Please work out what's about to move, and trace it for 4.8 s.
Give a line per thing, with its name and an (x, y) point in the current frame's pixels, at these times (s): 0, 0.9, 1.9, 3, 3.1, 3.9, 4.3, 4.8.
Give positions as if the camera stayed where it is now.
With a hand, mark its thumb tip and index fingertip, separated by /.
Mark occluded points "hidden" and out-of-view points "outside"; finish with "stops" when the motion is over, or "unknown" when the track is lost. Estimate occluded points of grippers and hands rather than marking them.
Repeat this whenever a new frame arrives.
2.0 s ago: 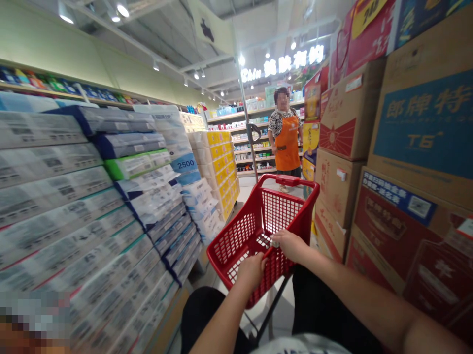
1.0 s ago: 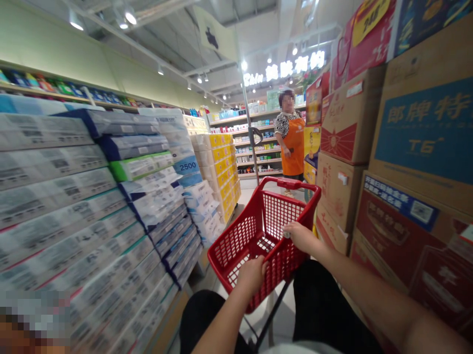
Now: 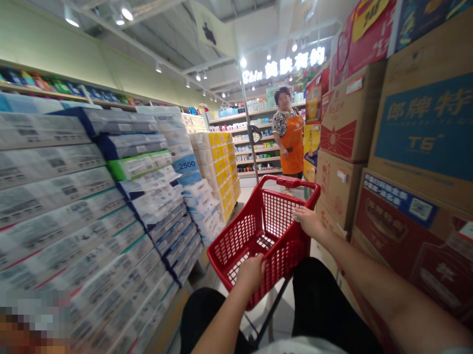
crumpled white wiping cloth: (296, 215) (299, 210) (285, 231) (266, 257) (266, 253) (271, 241) (266, 248) (270, 236)
left hand: (264, 261)/(262, 263) (264, 260)/(263, 263) (262, 251)/(262, 263) (260, 252)/(261, 261) stops
right hand: (300, 219)/(290, 216) (304, 216)/(297, 211) (291, 237)/(285, 235) (268, 264)/(264, 264) (270, 261)/(265, 261) (276, 246)/(269, 242) (269, 248)/(266, 249) (274, 238)/(275, 240)

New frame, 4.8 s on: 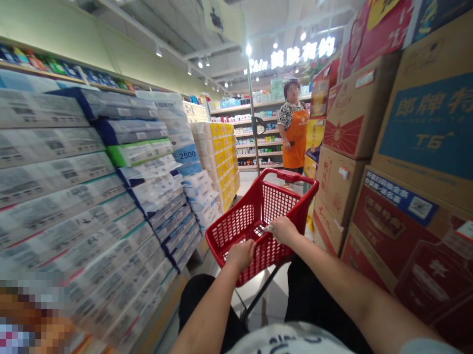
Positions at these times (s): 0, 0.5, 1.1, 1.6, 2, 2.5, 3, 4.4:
crumpled white wiping cloth: (268, 228) (273, 228) (279, 227) (272, 227) (267, 230) (266, 232) (268, 232) (258, 238)
left hand: (256, 244)/(253, 248) (265, 235)/(264, 219) (275, 229)/(274, 223) (269, 230)/(265, 225) (267, 233)/(263, 230) (261, 235)/(260, 234) (262, 235)/(262, 232) (252, 245)/(253, 233)
right hand: (272, 230)/(272, 231) (264, 228)/(265, 228) (284, 210)/(288, 215) (281, 212)/(285, 217) (280, 213)/(284, 218) stops

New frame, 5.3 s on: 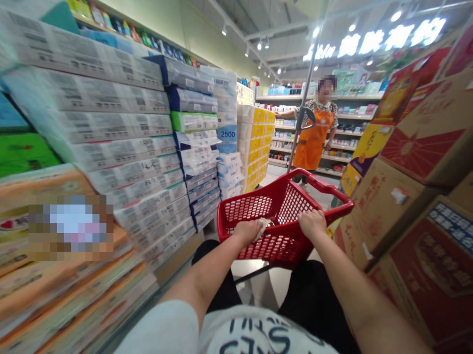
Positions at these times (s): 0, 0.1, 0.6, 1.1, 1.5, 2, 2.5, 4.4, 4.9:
crumpled white wiping cloth: (262, 226) (265, 229) (247, 228) (260, 228) (269, 228) (279, 226) (290, 223) (250, 206) (274, 218)
left hand: (261, 231)/(259, 228) (260, 232)/(259, 228) (248, 229)/(245, 231) (263, 230)/(259, 230) (267, 229)/(266, 229) (275, 227)/(272, 227) (288, 225)/(290, 224) (249, 210)/(255, 210) (274, 215)/(279, 220)
right hand: (302, 215)/(304, 221) (302, 215)/(304, 221) (301, 215)/(304, 221) (301, 214)/(305, 221) (301, 214)/(305, 221) (302, 215)/(304, 220) (303, 215)/(308, 219) (282, 220)/(282, 220) (280, 217)/(280, 220)

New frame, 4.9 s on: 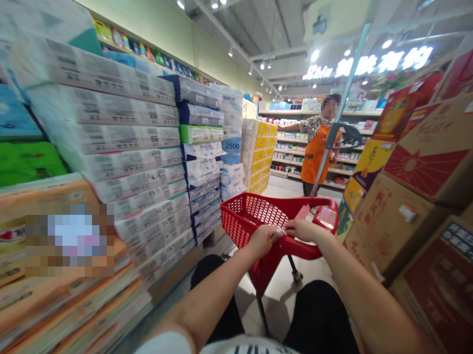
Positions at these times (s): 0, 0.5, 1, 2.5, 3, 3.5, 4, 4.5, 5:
red shopping cart: (274, 228) (275, 229) (274, 228) (274, 229) (273, 230) (273, 227) (278, 225) (289, 227) (296, 228)
crumpled white wiping cloth: (280, 232) (255, 219) (254, 230) (276, 232) (297, 241) (297, 233) (266, 219) hidden hidden
left hand: (280, 229)/(286, 234) (245, 217)/(248, 214) (258, 233)/(258, 231) (278, 236)/(281, 235) (294, 240)/(295, 242) (298, 235)/(298, 239) (263, 216)/(267, 225) (275, 219)/(273, 223) (286, 219)/(280, 222)
right hand: (286, 231)/(286, 234) (286, 233)/(287, 235) (284, 233)/(284, 234) (283, 233)/(284, 234) (290, 229)/(285, 229) (312, 211)/(311, 215) (296, 212)/(298, 217) (295, 212)/(299, 218) (301, 215)/(304, 220)

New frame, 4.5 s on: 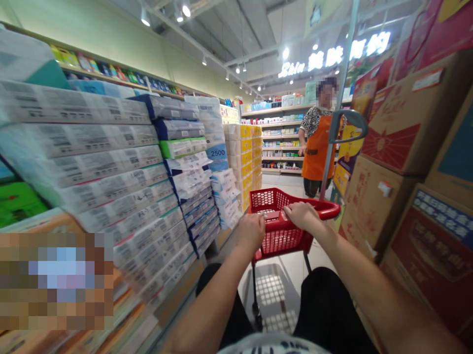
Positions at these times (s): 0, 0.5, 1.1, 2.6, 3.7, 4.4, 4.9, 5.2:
left hand: (265, 219)/(265, 222) (276, 217)/(271, 221) (278, 220)/(274, 221) (279, 224)/(274, 227) (266, 215)/(263, 201) (267, 214)/(267, 205) (270, 216)/(271, 209) (272, 216)/(272, 209)
right hand: (284, 208)/(289, 213) (290, 210)/(294, 214) (288, 212)/(292, 215) (287, 213)/(293, 220) (274, 217)/(272, 217) (273, 225)/(268, 225) (275, 221)/(270, 222) (277, 224)/(271, 225)

